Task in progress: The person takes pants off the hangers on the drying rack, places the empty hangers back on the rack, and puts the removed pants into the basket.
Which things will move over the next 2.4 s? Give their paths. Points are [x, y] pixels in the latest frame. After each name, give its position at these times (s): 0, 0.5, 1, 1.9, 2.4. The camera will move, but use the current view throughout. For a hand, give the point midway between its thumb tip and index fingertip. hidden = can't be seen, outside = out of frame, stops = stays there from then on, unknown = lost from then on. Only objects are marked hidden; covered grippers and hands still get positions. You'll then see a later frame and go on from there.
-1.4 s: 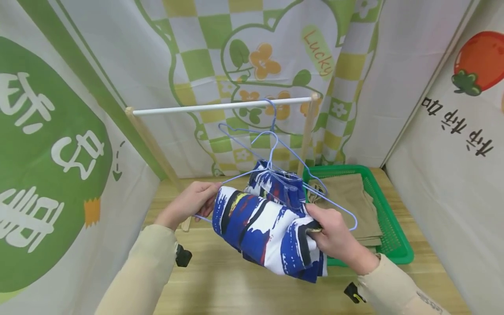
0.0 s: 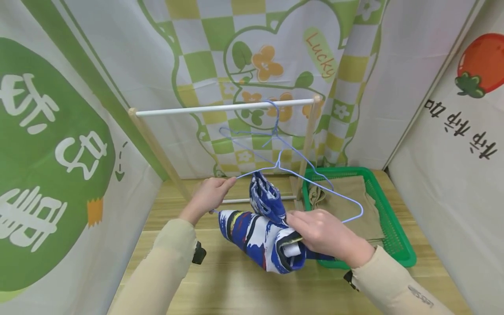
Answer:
blue and white patterned pants: [266, 229] [271, 224] [277, 215] [296, 191] [304, 178]
light blue wire hanger: [281, 186] [286, 185] [283, 192] [279, 204] [281, 205]
right hand: [289, 222] [293, 210] [303, 196] [328, 181] [342, 167]

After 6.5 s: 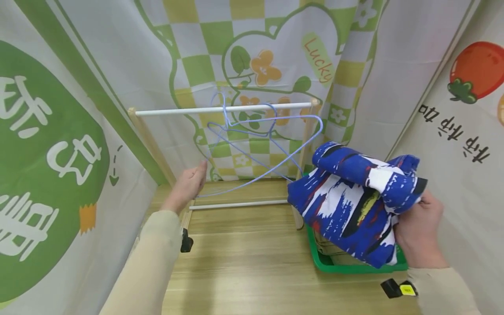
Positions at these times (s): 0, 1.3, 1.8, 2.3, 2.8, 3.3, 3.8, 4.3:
blue and white patterned pants: hidden [327, 215] [295, 228] [299, 223] [296, 212] [296, 204] [299, 202] [308, 217]
light blue wire hanger: [248, 153] [223, 162] stops
left hand: [196, 174] [261, 217] [276, 204] [289, 217] [275, 207] [270, 197] [279, 202] [250, 191]

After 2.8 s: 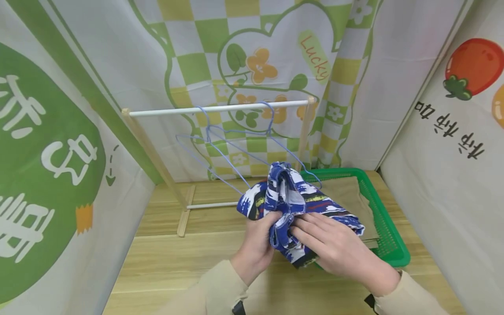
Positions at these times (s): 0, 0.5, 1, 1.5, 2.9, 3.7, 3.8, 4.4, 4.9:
blue and white patterned pants: [293, 210] [293, 203] [295, 200] [305, 215] [301, 210] [323, 224] [326, 225] [337, 221] [345, 201]
left hand: [272, 205] [267, 195] [276, 201] [247, 190] [270, 199] [289, 215] [291, 217] [302, 213] [309, 195]
right hand: [290, 232] [287, 235] [309, 207] [320, 210] [305, 222] [327, 233] [328, 234] [339, 226] [346, 208]

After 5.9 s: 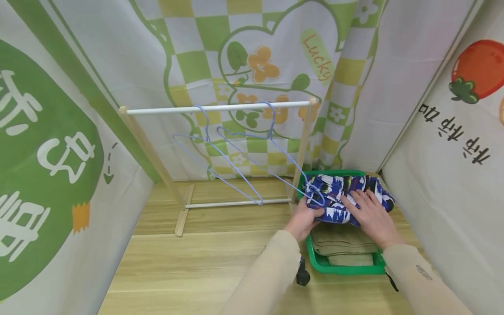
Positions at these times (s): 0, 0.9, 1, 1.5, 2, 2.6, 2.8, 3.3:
blue and white patterned pants: [345, 198] [346, 205] [347, 205] [347, 207] [348, 210] [352, 216] [353, 218] [353, 223]
left hand: [311, 201] [317, 205] [317, 206] [312, 207] [308, 205] [312, 211] [315, 214] [326, 242]
right hand: [341, 203] [341, 214] [342, 215] [339, 218] [342, 217] [351, 229] [352, 234] [345, 249]

